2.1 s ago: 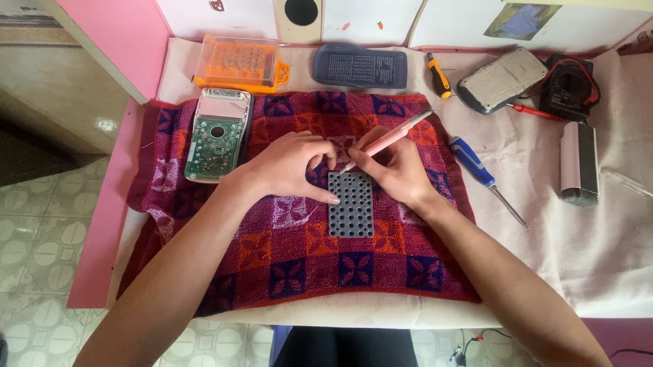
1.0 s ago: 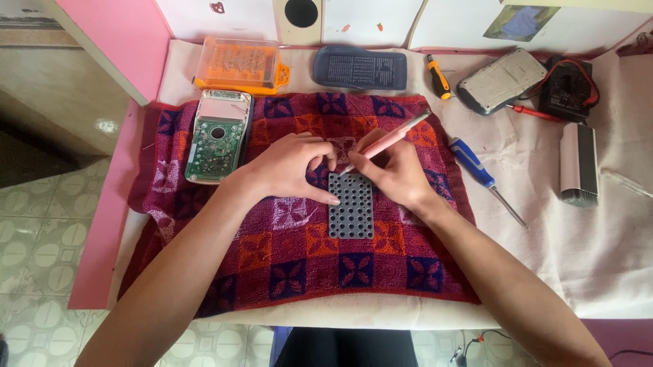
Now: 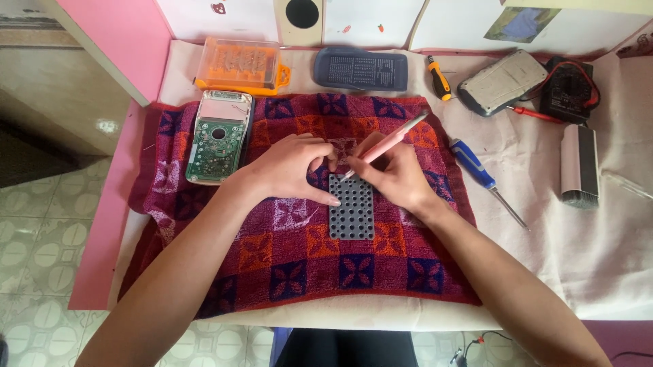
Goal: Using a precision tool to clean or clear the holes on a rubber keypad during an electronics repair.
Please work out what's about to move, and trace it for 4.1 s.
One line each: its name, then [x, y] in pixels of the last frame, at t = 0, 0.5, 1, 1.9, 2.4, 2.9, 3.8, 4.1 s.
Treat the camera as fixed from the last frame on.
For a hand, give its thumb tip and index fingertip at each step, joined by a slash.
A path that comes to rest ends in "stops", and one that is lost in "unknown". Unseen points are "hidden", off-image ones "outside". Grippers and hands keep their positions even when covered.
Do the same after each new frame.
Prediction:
pink pen-shaped precision tool: [385, 146] [384, 147] [382, 147] [377, 153] [376, 156] [376, 155] [376, 155] [381, 149]
left hand: [334, 208]/[319, 173] [337, 208]/[324, 173] [335, 208]/[324, 172] [328, 209]/[303, 182] stops
right hand: [348, 161]/[350, 160] [347, 161]/[350, 160] [344, 163]/[345, 161] [338, 169]/[342, 166] [337, 172]/[342, 168] [338, 172]/[340, 168] [340, 172]/[341, 167] [342, 165]/[343, 160]

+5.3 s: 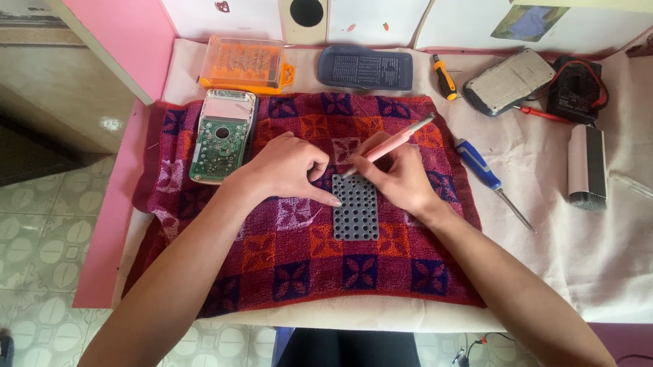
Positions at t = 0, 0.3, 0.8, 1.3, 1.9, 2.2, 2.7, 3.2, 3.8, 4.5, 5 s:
right hand: [350, 158]/[352, 159] [353, 155]/[356, 156] [351, 161]/[352, 159] [351, 162]/[354, 162] [352, 159]/[353, 155] [351, 158]/[352, 155] [343, 170]/[346, 167] [349, 159]/[352, 159] [351, 160]/[353, 158] [351, 158]/[353, 158] [348, 162]/[349, 162]

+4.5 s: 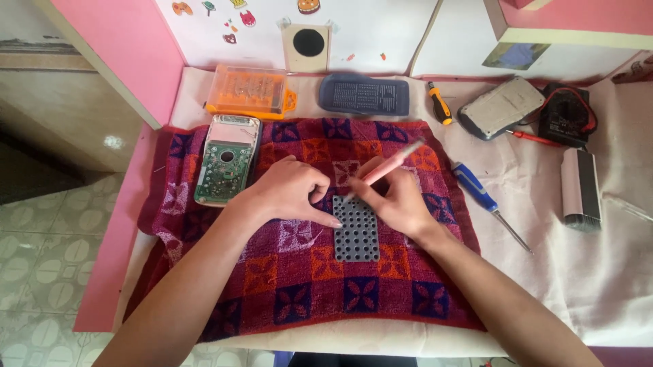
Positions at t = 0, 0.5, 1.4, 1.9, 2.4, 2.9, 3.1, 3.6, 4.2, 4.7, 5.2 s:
pink pen-shaped precision tool: [386, 168] [383, 174] [380, 173] [378, 177] [378, 178] [383, 171] [383, 172] [396, 162] stops
left hand: [336, 231]/[311, 205] [335, 231]/[310, 206] [336, 233]/[310, 206] [334, 232]/[311, 206] [335, 231]/[311, 205] [335, 233]/[311, 206] [335, 232]/[311, 206] [337, 202]/[318, 204] [324, 154]/[318, 152] [301, 129]/[308, 148] [327, 162]/[318, 169]
right hand: [351, 182]/[353, 182] [349, 186]/[349, 186] [348, 188]/[352, 189] [345, 194]/[347, 195] [345, 195]/[348, 195] [351, 183]/[353, 184] [350, 185]/[352, 187] [362, 169]/[362, 174] [362, 169]/[362, 169] stops

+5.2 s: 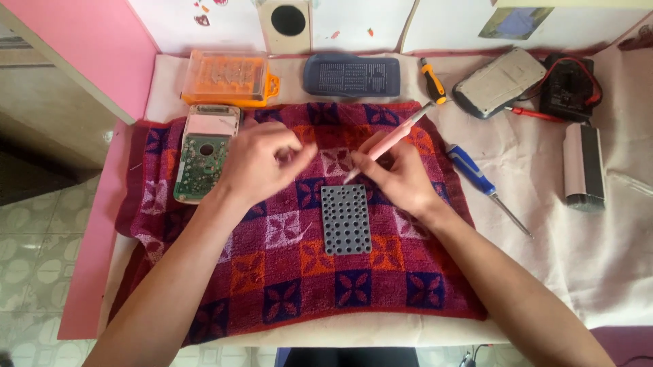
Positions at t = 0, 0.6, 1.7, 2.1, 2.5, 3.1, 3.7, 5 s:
pink pen-shaped precision tool: [388, 143] [383, 146] [378, 148] [378, 148] [378, 149] [379, 146] [377, 146] [385, 156]
left hand: [312, 149]/[302, 158] [329, 195]/[332, 186] [335, 206]/[337, 183] [335, 211]/[335, 185] [335, 216]/[336, 183] [338, 217]/[338, 180] [334, 214]/[336, 179] [341, 219]/[339, 182]
right hand: [352, 156]/[352, 155] [348, 161]/[349, 160] [345, 163]/[345, 166] [342, 166]/[342, 167] [343, 165]/[342, 165] [345, 161]/[347, 163] [343, 164]/[344, 163] [352, 174]/[350, 167]

